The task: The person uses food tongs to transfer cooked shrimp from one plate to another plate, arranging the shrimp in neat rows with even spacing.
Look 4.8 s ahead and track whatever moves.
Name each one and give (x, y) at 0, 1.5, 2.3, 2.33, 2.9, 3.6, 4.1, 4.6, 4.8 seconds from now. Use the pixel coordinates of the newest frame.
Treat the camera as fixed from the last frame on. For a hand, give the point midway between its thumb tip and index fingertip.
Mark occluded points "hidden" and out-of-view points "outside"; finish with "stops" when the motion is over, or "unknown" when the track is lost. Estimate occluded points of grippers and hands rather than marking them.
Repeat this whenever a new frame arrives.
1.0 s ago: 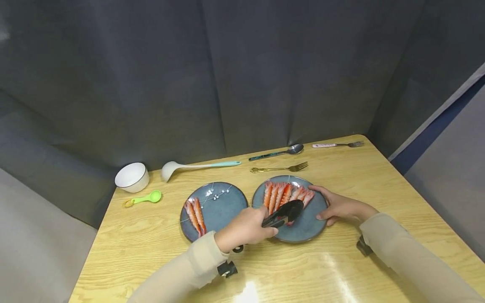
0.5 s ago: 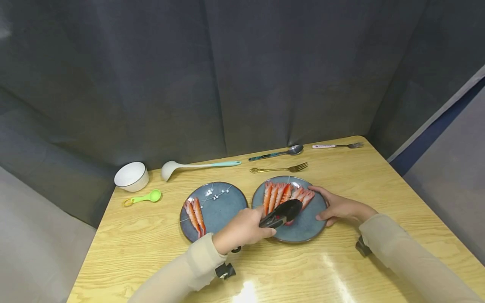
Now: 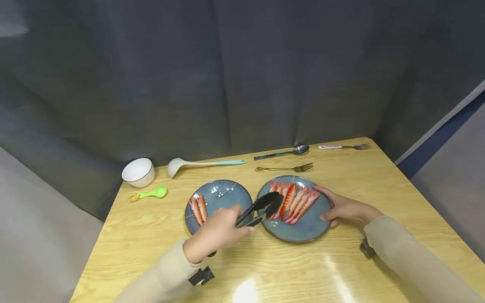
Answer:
black food tongs: (255, 212) (195, 225) (199, 225) (201, 224) (268, 220) (286, 222) (287, 224) (229, 213) (193, 213)
cooked shrimp: (202, 209) (202, 209) (221, 206) (222, 206) (295, 206) (313, 207) stops
left hand: (254, 223) (203, 231) (205, 233) (207, 232) (267, 230) (288, 229) (286, 232) (232, 221) (199, 223)

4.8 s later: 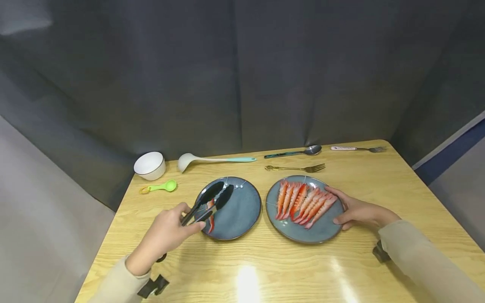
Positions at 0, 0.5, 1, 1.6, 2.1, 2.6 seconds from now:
black food tongs: (202, 208) (178, 226) (185, 226) (221, 217) (286, 219) (298, 225)
cooked shrimp: (211, 215) (211, 215) (207, 212) (248, 203) (318, 207) (331, 207)
left hand: (208, 219) (184, 233) (190, 234) (222, 224) (284, 227) (298, 230)

